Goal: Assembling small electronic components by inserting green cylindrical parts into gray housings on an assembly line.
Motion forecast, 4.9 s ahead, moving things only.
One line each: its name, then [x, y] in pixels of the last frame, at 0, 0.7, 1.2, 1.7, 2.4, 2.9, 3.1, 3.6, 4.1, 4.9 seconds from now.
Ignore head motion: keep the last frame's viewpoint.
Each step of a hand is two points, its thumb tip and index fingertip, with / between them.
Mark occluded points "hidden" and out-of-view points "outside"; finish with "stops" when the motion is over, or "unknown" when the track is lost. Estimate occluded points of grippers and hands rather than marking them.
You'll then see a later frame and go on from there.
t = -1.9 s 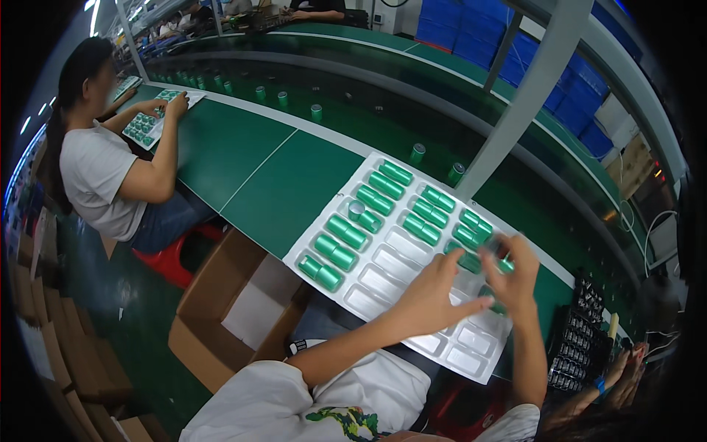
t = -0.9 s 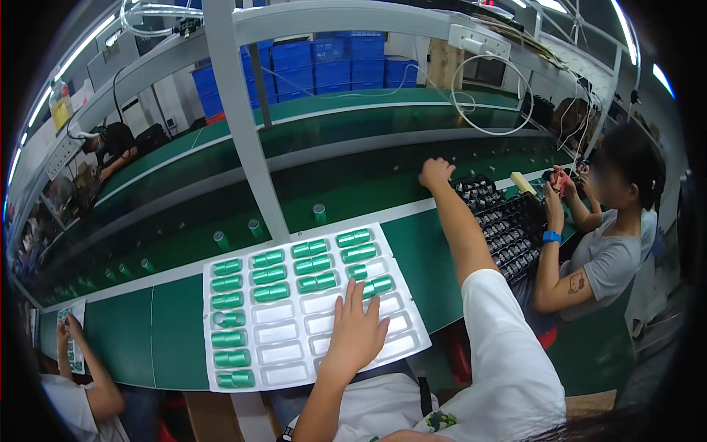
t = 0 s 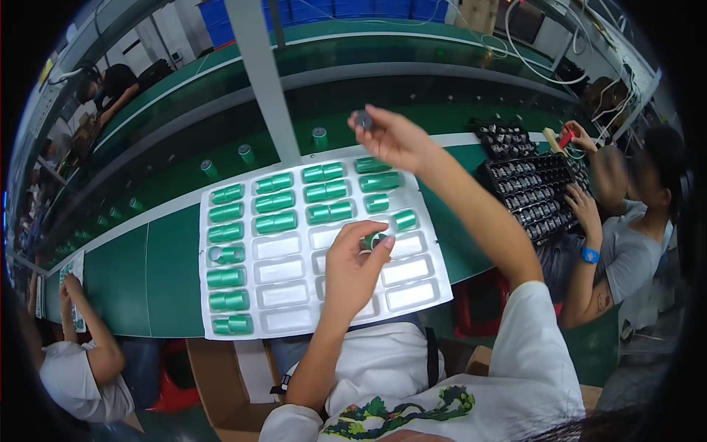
green cylindrical shell: [373, 241] [294, 228] [316, 243] [320, 245] [337, 171] [311, 142] stops
green cylindrical shell: [404, 220] [404, 220] [404, 220] [404, 220] [404, 220] [404, 220] [404, 220] [410, 222] [343, 225] [307, 241]
small gray plug insert: [362, 119] [350, 188] [342, 215] [325, 242] [333, 166] [309, 136] stops
small gray plug insert: hidden hidden hidden hidden hidden hidden hidden [434, 109] [339, 163] [300, 239]
left hand: [389, 243]/[385, 229] [288, 235]/[279, 211] [311, 246]/[317, 223] [320, 244]/[322, 222] [368, 251]/[327, 214] [409, 260]/[405, 230] [408, 267]/[408, 234] [407, 251]/[419, 224] [348, 224]/[353, 201] [318, 224]/[336, 218]
right hand: [370, 106]/[356, 116] [361, 177]/[339, 171] [353, 234]/[341, 200] [349, 255]/[333, 231] [334, 187]/[329, 159] [359, 111]/[366, 97] [447, 104]/[453, 96] [438, 113]/[439, 107] [381, 142]/[359, 144] [359, 242]/[349, 215]

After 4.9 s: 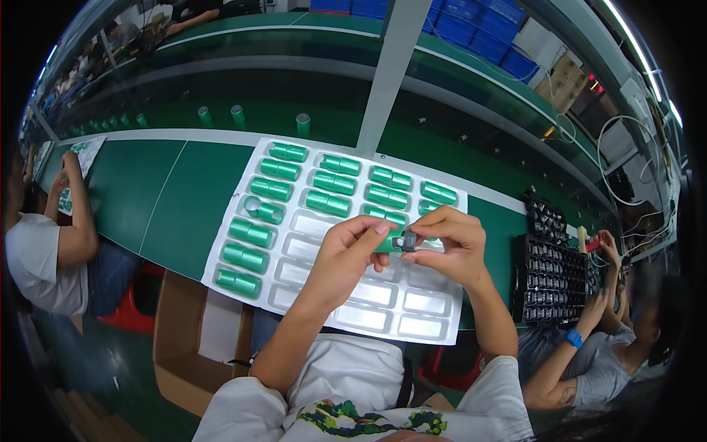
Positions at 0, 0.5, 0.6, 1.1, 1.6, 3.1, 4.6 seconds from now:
green cylindrical shell: [388, 241] [386, 233] [385, 234] [420, 154] [369, 131] stops
green cylindrical shell: [373, 214] [373, 214] [373, 214] [373, 214] [373, 214] [384, 213] [413, 160]
small gray plug insert: [408, 241] [398, 241] [395, 246] [427, 148] [329, 120] stops
small gray plug insert: hidden hidden hidden hidden hidden [440, 193] [414, 156]
left hand: [382, 224]/[397, 226] [406, 241]/[397, 218] [411, 250]/[396, 218] [418, 270]/[405, 220] [409, 258]/[402, 219] [368, 210]/[372, 203] [399, 243]/[393, 205]
right hand: [408, 257]/[414, 229] [402, 256]/[408, 235] [398, 257]/[407, 235] [418, 161]/[433, 129] [461, 158]/[463, 133] [433, 204]/[439, 177] [409, 171]/[416, 147]

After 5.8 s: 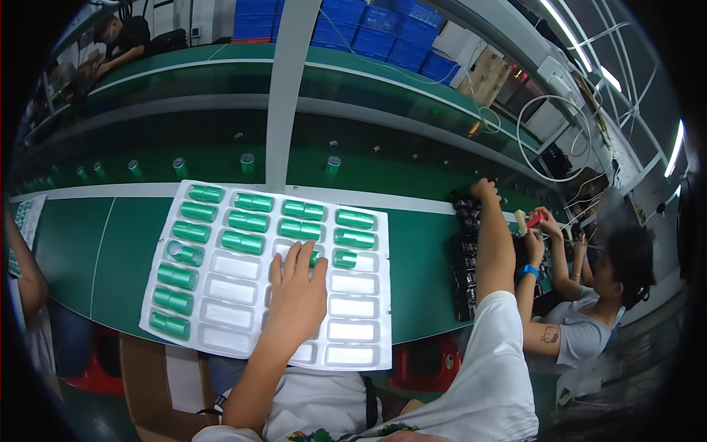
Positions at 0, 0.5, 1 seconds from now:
left hand: [319, 284]/[322, 265] [321, 283]/[324, 263] [322, 266]/[311, 243]
right hand: [471, 185]/[481, 180] [470, 180]/[473, 177] [375, 158]/[363, 165]

